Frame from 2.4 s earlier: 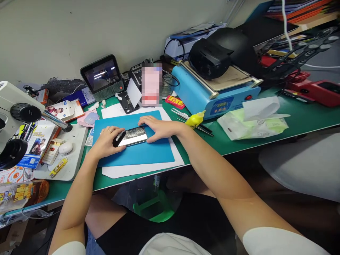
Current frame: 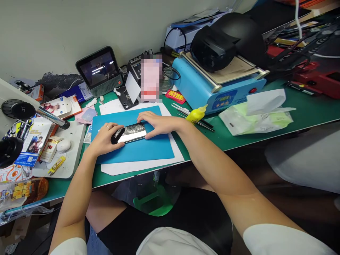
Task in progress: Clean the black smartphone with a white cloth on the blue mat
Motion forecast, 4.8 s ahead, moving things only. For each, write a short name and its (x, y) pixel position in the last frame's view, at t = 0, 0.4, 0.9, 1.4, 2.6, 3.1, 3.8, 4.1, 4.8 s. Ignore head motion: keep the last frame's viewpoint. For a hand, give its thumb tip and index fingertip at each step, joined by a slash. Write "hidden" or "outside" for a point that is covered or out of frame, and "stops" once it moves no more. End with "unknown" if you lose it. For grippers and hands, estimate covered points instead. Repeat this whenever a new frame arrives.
left hand: (124, 143)/(125, 127) (124, 143)/(125, 127) (124, 144)/(125, 127) (124, 143)/(124, 128) (118, 145)/(118, 128) (119, 144)/(118, 130) (116, 138)/(115, 130) (105, 137)/(106, 133) (113, 140)/(112, 142)
right hand: (145, 140)/(136, 126) (145, 140)/(136, 126) (145, 140)/(136, 125) (145, 139)/(136, 126) (140, 128)/(136, 125) (141, 125)/(138, 126) (144, 121)/(138, 125) stops

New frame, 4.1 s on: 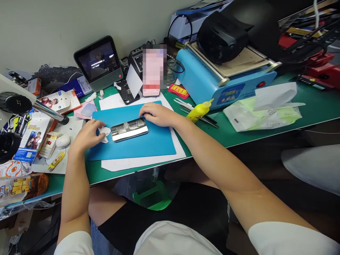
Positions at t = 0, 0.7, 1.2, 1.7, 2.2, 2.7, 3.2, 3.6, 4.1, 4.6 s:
white cloth: (105, 133) (107, 136) (109, 140) (125, 132) (132, 133) (127, 136) (147, 131) (143, 128) (141, 130) (135, 131)
left hand: (105, 133)/(105, 128) (113, 136)/(112, 138) (114, 135)/(113, 137) (126, 128)/(125, 128) (138, 147)/(134, 132) (132, 149)/(128, 133) (148, 140)/(148, 129) (143, 138)/(143, 127) (144, 141)/(142, 127) (139, 142)/(138, 128)
right hand: (145, 116)/(138, 120) (144, 116)/(137, 119) (143, 115)/(137, 118) (142, 113)/(137, 115) (140, 113)/(135, 115) (139, 112)/(135, 114) (139, 111)/(134, 114) (140, 114)/(135, 116) (141, 111)/(136, 113) (140, 110)/(135, 112)

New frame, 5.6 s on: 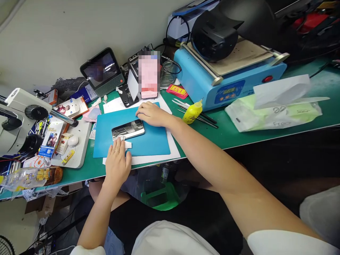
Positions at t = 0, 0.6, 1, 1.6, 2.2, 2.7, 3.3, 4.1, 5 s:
white cloth: (124, 143) (116, 130) (120, 131) (129, 130) (130, 127) (125, 132) (126, 132) (132, 134) (134, 127)
left hand: (127, 152)/(125, 141) (118, 136)/(114, 127) (123, 138)/(119, 128) (135, 139)/(129, 128) (136, 136)/(130, 125) (128, 140)/(126, 130) (128, 136)/(126, 130) (130, 137)/(132, 131) (135, 138)/(135, 130)
right hand: (138, 115)/(135, 119) (138, 115)/(135, 118) (136, 118)/(135, 119) (137, 136)/(132, 120) (138, 137)/(131, 120) (138, 137)/(131, 119) (136, 135)/(131, 119) (134, 122)/(132, 125) (139, 131)/(135, 128)

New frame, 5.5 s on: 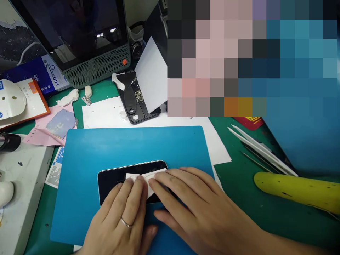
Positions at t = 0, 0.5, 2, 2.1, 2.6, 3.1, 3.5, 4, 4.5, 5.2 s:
white cloth: (146, 179) (145, 174) (140, 167) (139, 166) (140, 176) (142, 162) (146, 164) (144, 164) (139, 167) (129, 167)
left hand: (153, 219)/(148, 188) (154, 217)/(148, 180) (154, 219)/(147, 177) (153, 217)/(147, 177) (151, 222)/(147, 185) (149, 208)/(147, 172) (151, 214)/(153, 176) (149, 213)/(149, 173) (153, 223)/(148, 177) (144, 214)/(137, 176)
right hand: (152, 200)/(145, 183) (151, 202)/(143, 178) (141, 207)/(137, 175) (139, 206)/(136, 174) (141, 211)/(135, 183) (141, 195)/(139, 170) (145, 197)/(142, 172) (141, 196)/(141, 170) (140, 201)/(140, 175) (132, 195)/(133, 180)

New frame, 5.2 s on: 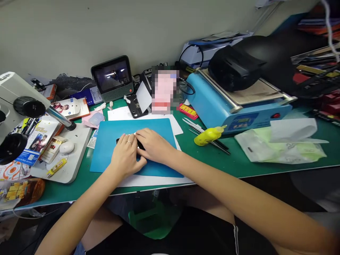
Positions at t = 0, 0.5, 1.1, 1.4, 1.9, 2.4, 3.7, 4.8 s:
white cloth: (135, 135) (139, 140) (139, 137) (122, 142) (137, 143) (135, 136) (141, 136) (121, 139)
left hand: (142, 157)/(139, 141) (142, 155)/(141, 142) (146, 153)/(139, 141) (130, 159)/(122, 145) (148, 159)/(139, 145) (143, 150)/(137, 137) (142, 147)/(142, 137) (130, 151)/(126, 140)
right hand: (136, 149)/(137, 145) (136, 150)/(135, 142) (148, 134)/(147, 140) (157, 130)/(151, 134) (153, 131)/(148, 134) (152, 130)/(148, 133) (152, 130)/(147, 133) (152, 132)/(147, 136)

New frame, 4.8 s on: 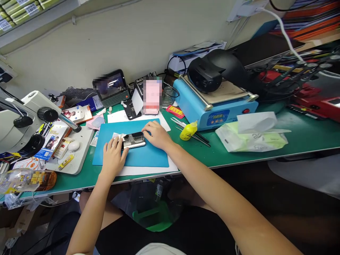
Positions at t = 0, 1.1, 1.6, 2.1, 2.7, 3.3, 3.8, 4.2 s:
white cloth: (118, 137) (119, 142) (139, 139) (133, 137) (135, 138) (126, 137) (133, 140) (122, 138)
left hand: (126, 147)/(123, 138) (124, 153)/(123, 143) (151, 155)/(145, 141) (139, 148)/(131, 137) (140, 150)/(134, 140) (134, 149)/(126, 138) (143, 148)/(138, 140) (132, 147)/(128, 139)

